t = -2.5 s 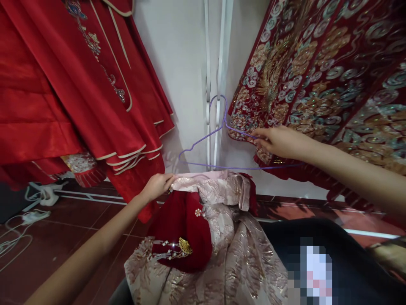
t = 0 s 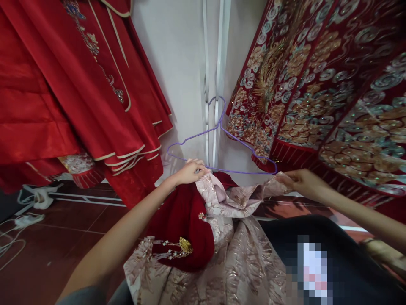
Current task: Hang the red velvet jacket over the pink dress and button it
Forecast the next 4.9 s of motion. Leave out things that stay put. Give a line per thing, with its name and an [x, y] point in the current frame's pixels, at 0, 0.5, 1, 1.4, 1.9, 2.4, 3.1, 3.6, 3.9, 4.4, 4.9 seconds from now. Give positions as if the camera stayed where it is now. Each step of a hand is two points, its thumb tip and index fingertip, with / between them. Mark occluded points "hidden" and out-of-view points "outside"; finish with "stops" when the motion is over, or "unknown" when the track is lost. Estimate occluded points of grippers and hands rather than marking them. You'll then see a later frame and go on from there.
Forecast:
red velvet jacket: [185, 225] [185, 224] [185, 224] [182, 219] [182, 219] [182, 219] [183, 220] [172, 175] [174, 174] [175, 174] [202, 155]
pink brocade dress: [227, 244] [228, 243] [227, 238] [222, 235] [219, 233] [223, 233] [224, 232] [222, 222] [213, 231] stops
left hand: [211, 171]/[205, 177] [211, 172]/[206, 178] [203, 162]/[203, 168] [169, 162]/[169, 163] [175, 143]/[176, 144] [190, 147]/[189, 151] [192, 193]/[190, 193] [187, 143]/[189, 143] [191, 135]/[198, 137] [190, 134]/[196, 136] [189, 134]/[194, 135]

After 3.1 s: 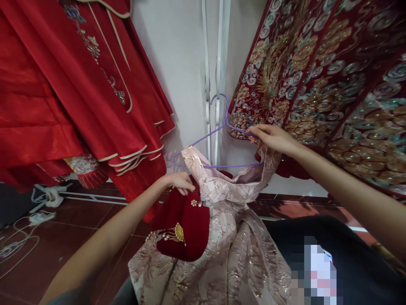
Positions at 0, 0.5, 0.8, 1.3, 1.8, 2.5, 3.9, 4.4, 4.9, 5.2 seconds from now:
red velvet jacket: [184, 220] [173, 175] [174, 175] [175, 174] [203, 155] [222, 151] [219, 168] [222, 159] [218, 164] [218, 161]
pink brocade dress: [223, 236] [217, 228] [211, 243] stops
purple wire hanger: [225, 136] [224, 133] [223, 135] [222, 134] [220, 134] [220, 126] stops
left hand: [195, 193]/[192, 192] [188, 143]/[190, 143] [192, 135]/[199, 137] [192, 134]/[197, 135] [190, 134]/[196, 134] [178, 139]/[183, 138] [208, 172]/[207, 169] [187, 159]/[182, 158] [189, 163]/[185, 162] [188, 164]/[185, 163]
right hand: [250, 127]/[247, 136] [241, 131]/[239, 137] [243, 135]/[238, 142] [222, 160]/[219, 163] [222, 159]/[224, 162] [277, 133]/[271, 125] [214, 182]/[213, 174] [248, 200]/[260, 204] [205, 186]/[215, 190] [228, 175]/[238, 162]

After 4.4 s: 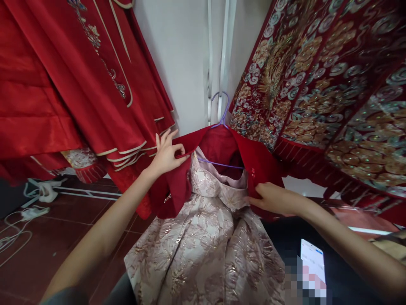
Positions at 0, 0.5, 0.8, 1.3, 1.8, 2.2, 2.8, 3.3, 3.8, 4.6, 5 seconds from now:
red velvet jacket: [223, 157] [221, 162] [222, 158] [216, 161] [218, 168] stops
left hand: [187, 157]/[182, 156] [189, 160]/[184, 159] [188, 161]/[185, 161] [204, 174]/[199, 166] [211, 165]/[213, 156] [215, 168]/[213, 164] [215, 170]/[218, 166] [220, 168]/[219, 167] [220, 166]/[220, 166] [222, 169]/[224, 167] [226, 164]/[223, 160]
right hand: [247, 199]/[258, 202] [205, 183]/[214, 188] [228, 174]/[238, 161] [225, 165]/[224, 161] [220, 168]/[220, 162] [221, 166]/[222, 162] [222, 165]/[223, 162] [224, 166]/[227, 158] [223, 165]/[226, 157] [229, 167]/[231, 161] [232, 169]/[234, 169]

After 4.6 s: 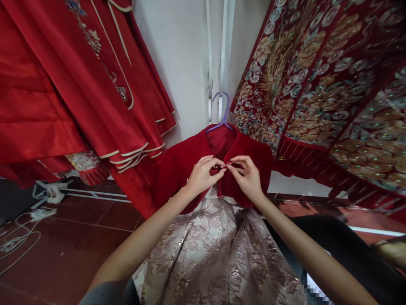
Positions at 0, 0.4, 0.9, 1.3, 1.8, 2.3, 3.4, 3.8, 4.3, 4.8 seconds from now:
left hand: [224, 169]/[226, 167] [228, 164]/[224, 160] [231, 162]/[229, 156] [230, 162]/[230, 157] [218, 162]/[219, 159] [216, 168]/[216, 169] [220, 167]/[220, 163] [222, 167]/[222, 164] [221, 167]/[223, 163] [221, 177]/[217, 164]
right hand: [230, 167]/[233, 161] [234, 169]/[236, 169] [236, 172]/[237, 175] [236, 169]/[239, 163] [231, 167]/[234, 165] [230, 167]/[233, 165] [228, 165]/[227, 162] [225, 165]/[226, 162] [223, 164]/[226, 158] [230, 164]/[234, 160]

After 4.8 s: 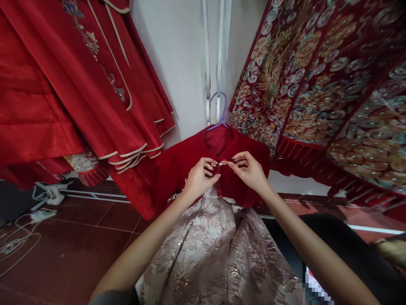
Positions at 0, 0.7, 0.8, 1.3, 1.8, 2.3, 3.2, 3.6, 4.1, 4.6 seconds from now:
left hand: [220, 177]/[215, 164] [198, 202]/[203, 197] [202, 200]/[207, 192] [221, 210]/[226, 205] [195, 187]/[194, 183] [198, 186]/[197, 181] [193, 190]/[190, 182] [196, 211]/[200, 205] [201, 212]/[203, 210] [204, 209]/[203, 207]
right hand: [228, 164]/[233, 160] [233, 192]/[234, 186] [238, 191]/[240, 186] [207, 190]/[205, 185] [206, 186]/[204, 181] [203, 184]/[199, 180] [206, 182]/[203, 181] [225, 203]/[222, 205] [229, 202]/[226, 197] [221, 204]/[221, 200]

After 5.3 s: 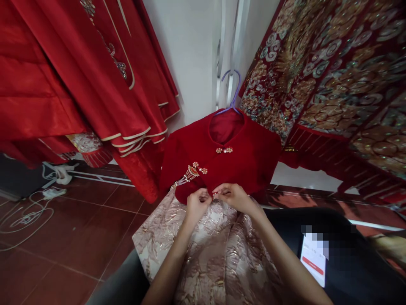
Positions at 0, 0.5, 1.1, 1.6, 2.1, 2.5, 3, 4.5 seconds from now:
left hand: [211, 198]/[212, 196] [212, 198]/[210, 192] [213, 193]/[211, 191] [212, 196]/[213, 193] [208, 193]/[209, 190] [212, 193]/[215, 191] [213, 194]/[213, 195] [228, 152]/[227, 151]
right hand: [216, 195]/[214, 193] [218, 190]/[215, 189] [215, 190]/[213, 187] [216, 188]/[213, 186] [230, 184]/[228, 184] [222, 191]/[221, 188] [218, 195]/[219, 192] [243, 209]/[243, 204]

